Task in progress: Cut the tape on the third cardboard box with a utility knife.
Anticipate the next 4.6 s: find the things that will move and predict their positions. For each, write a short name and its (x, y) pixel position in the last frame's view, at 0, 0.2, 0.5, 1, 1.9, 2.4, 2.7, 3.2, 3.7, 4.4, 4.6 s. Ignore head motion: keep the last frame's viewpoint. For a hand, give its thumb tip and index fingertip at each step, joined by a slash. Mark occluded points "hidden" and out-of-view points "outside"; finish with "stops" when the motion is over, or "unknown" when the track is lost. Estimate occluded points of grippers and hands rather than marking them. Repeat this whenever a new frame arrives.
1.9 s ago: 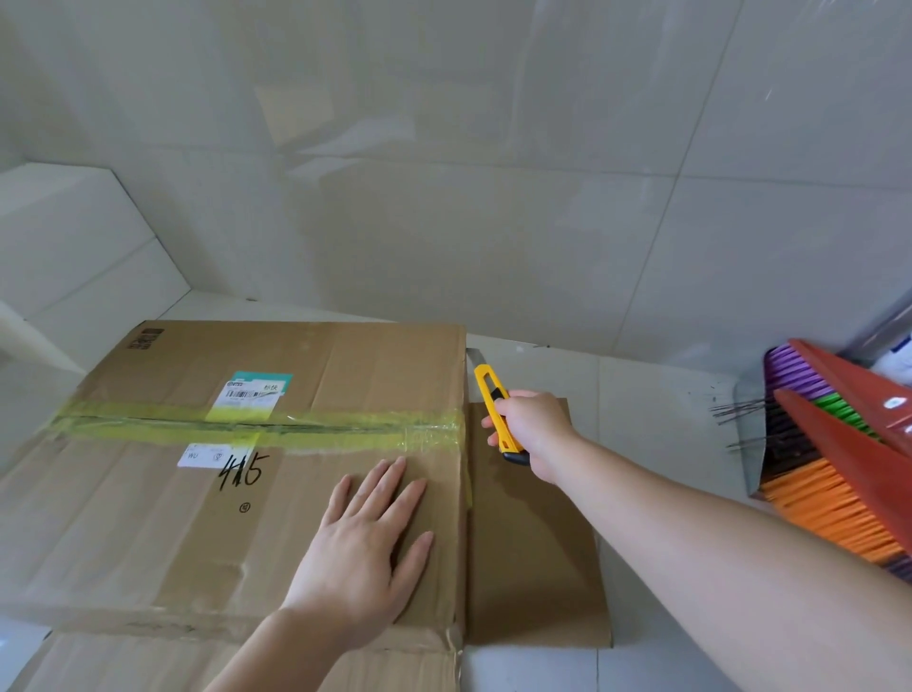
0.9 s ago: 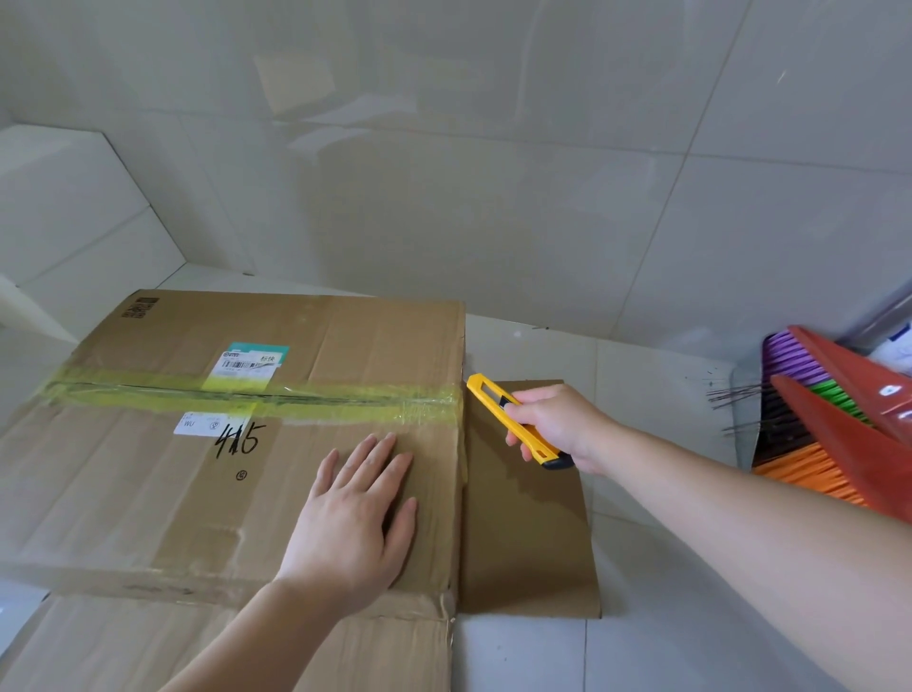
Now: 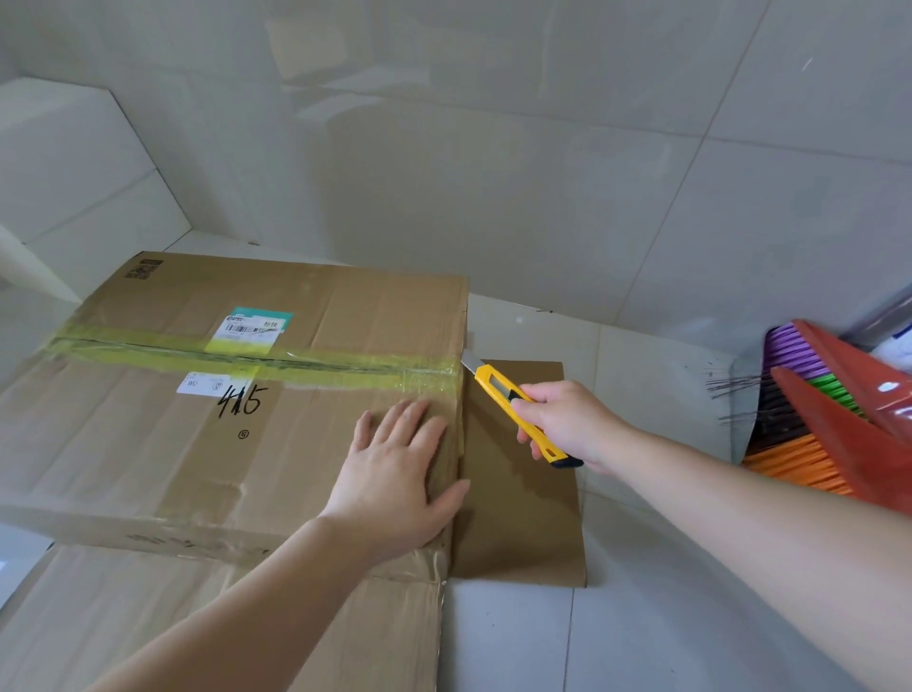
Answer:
yellow utility knife: (522, 412) (515, 418) (496, 428) (485, 430) (500, 447) (502, 446) (500, 467) (544, 447) (529, 499) (526, 498) (521, 495)
left hand: (464, 479)/(440, 428) (452, 442)/(430, 459) (449, 441)/(435, 455) (451, 435)/(437, 453) (445, 436)/(428, 461) (442, 436)/(428, 464) (440, 437)/(429, 465) (441, 437)/(423, 467) (425, 426)/(393, 456) (409, 426)/(380, 452) (408, 428)/(379, 456)
right hand: (515, 400)/(503, 407) (510, 409)/(502, 425) (493, 418)/(496, 442) (476, 415)/(490, 443) (492, 437)/(490, 458) (497, 435)/(490, 454) (493, 454)/(485, 475) (560, 466)/(540, 444) (553, 519)/(521, 480) (557, 512)/(523, 479) (552, 507)/(516, 476)

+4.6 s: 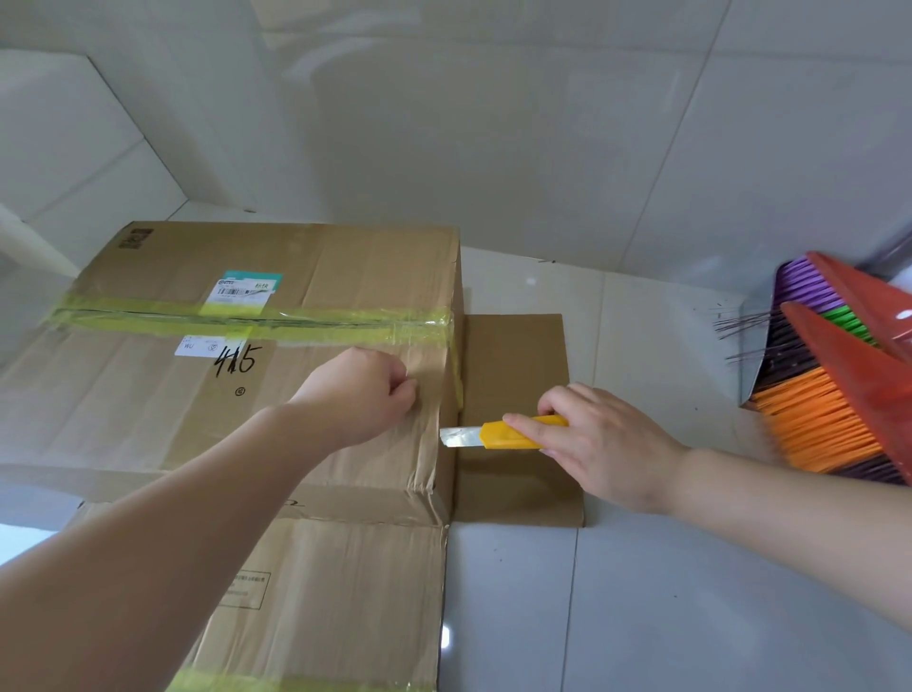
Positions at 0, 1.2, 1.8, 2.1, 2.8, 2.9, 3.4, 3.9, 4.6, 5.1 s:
yellow utility knife: (519, 434) (514, 419) (490, 383) (489, 368) (499, 318) (499, 330) (434, 280) (361, 307) (414, 323) (320, 290)
taped cardboard box marked 415: (251, 355) (251, 355) (251, 355) (251, 355) (251, 355) (251, 355) (251, 355) (251, 355) (264, 353) (173, 379)
left hand: (405, 375)/(377, 402) (431, 393)/(423, 422) (443, 410)/(415, 427) (434, 405)/(419, 425) (433, 408)/(416, 429) (432, 408)/(415, 428) (381, 355)/(360, 372) (212, 393)/(199, 413) (66, 343)/(39, 333) outside
right hand: (550, 444)/(513, 416) (545, 431)/(508, 403) (518, 389)/(475, 351) (496, 376)/(481, 337) (505, 323)/(500, 294) (505, 340)/(499, 309) (435, 285)/(431, 263) (357, 315)/(357, 282) (414, 338)/(439, 335) (325, 302)/(342, 297)

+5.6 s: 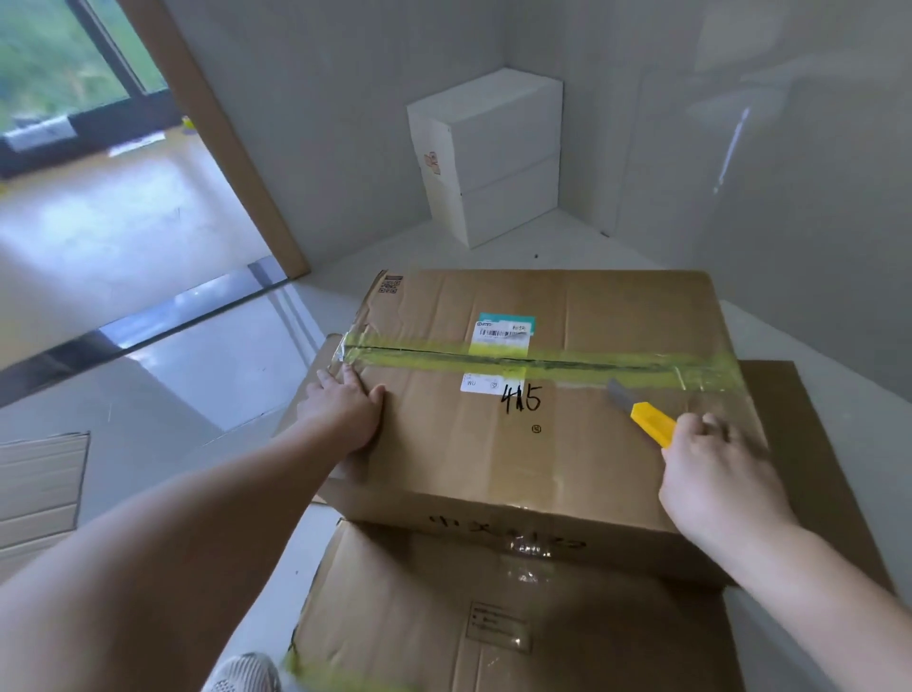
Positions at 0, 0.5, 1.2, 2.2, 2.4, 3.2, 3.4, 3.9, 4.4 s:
yellow utility knife: (660, 427) (642, 479) (587, 507) (644, 443) (639, 391) (861, 521) outside outside outside
taped cardboard box marked 415: (520, 395) (525, 413) (534, 416) (512, 395) (507, 390) (575, 402) stops
left hand: (379, 382)/(343, 360) (377, 371)/(350, 354) (468, 297)/(447, 283) (414, 372)/(392, 348) (414, 398)/(378, 365) (547, 485)/(520, 416) (587, 602)/(548, 553) (570, 593)/(544, 578) (590, 605)/(565, 591)
right hand: (684, 448)/(691, 440) (656, 498)/(655, 491) (566, 505)/(587, 514) (626, 425)/(646, 442) (624, 386)/(646, 395) (842, 516)/(860, 541) (845, 676)/(792, 676) outside outside

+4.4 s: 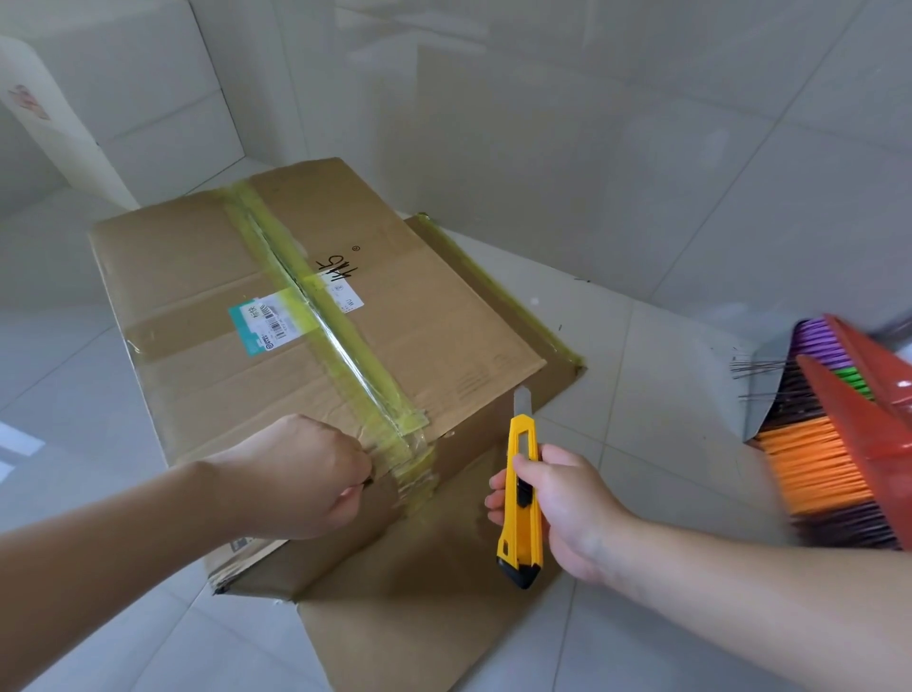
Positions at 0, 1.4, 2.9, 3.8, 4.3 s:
yellow utility knife: (522, 489) (448, 549) (432, 395) (402, 273) (383, 267)
left hand: (360, 478)/(339, 483) (338, 448)/(299, 450) (263, 360)/(252, 367) (212, 220)/(169, 200) (177, 272)/(128, 274)
right hand: (514, 457)/(497, 469) (423, 505)/(412, 535) (414, 394)/(431, 404) (399, 273)/(412, 284) (382, 269)/(401, 284)

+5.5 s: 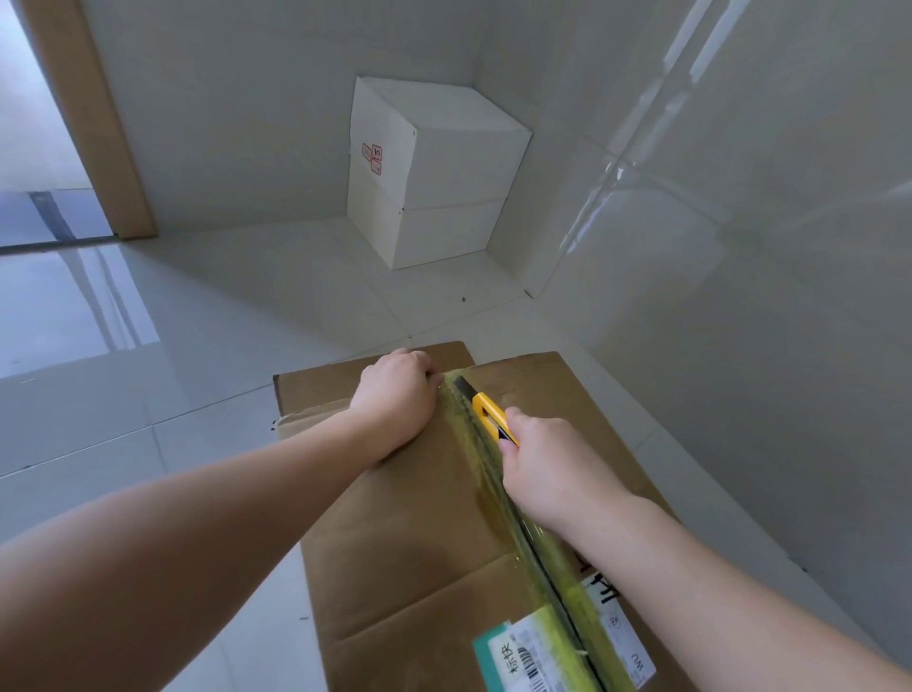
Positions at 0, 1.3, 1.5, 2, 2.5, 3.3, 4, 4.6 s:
yellow utility knife: (496, 422) (486, 412) (481, 409) (476, 392) (484, 416) (507, 466) (508, 482) (520, 516)
left hand: (434, 367)/(432, 374) (430, 355)/(436, 367) (428, 355)/(435, 368) (430, 355)/(438, 369) (431, 357)/(435, 367) (432, 355)/(438, 365) (441, 416)/(478, 415) (438, 431)/(474, 445)
right hand: (505, 432)/(503, 423) (494, 421)/(495, 391) (486, 417)/(488, 382) (481, 402)/(483, 381) (494, 423)/(493, 419) (521, 481)/(513, 432) (525, 495)/(519, 469) (544, 537)/(533, 507)

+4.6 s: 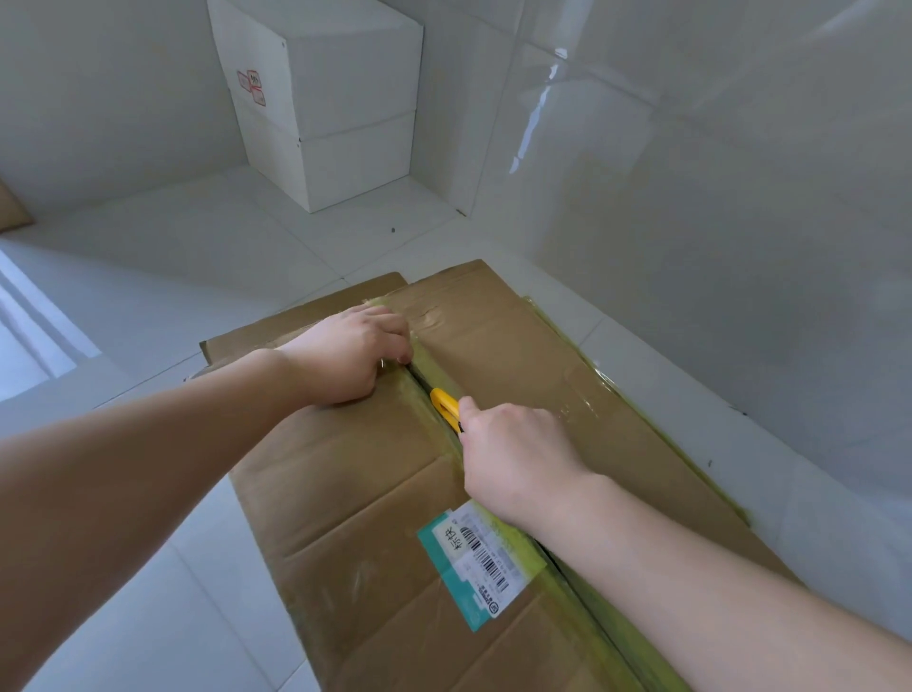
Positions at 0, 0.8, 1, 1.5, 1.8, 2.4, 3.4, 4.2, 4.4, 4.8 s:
yellow utility knife: (449, 411) (496, 479) (507, 497) (547, 543) (564, 568) (635, 660) outside outside outside outside
left hand: (362, 353)/(402, 360) (406, 401)/(435, 413) (403, 398)/(434, 410) (438, 437)/(462, 448) (459, 459)/(476, 472) (497, 508)/(498, 510) (578, 629)/(582, 631) outside outside outside
right hand: (472, 424)/(461, 400) (514, 497)/(500, 435) (533, 522)/(517, 478) (576, 574)/(547, 506) (593, 603)/(564, 524) outside/(629, 606) outside/(687, 676) outside outside outside

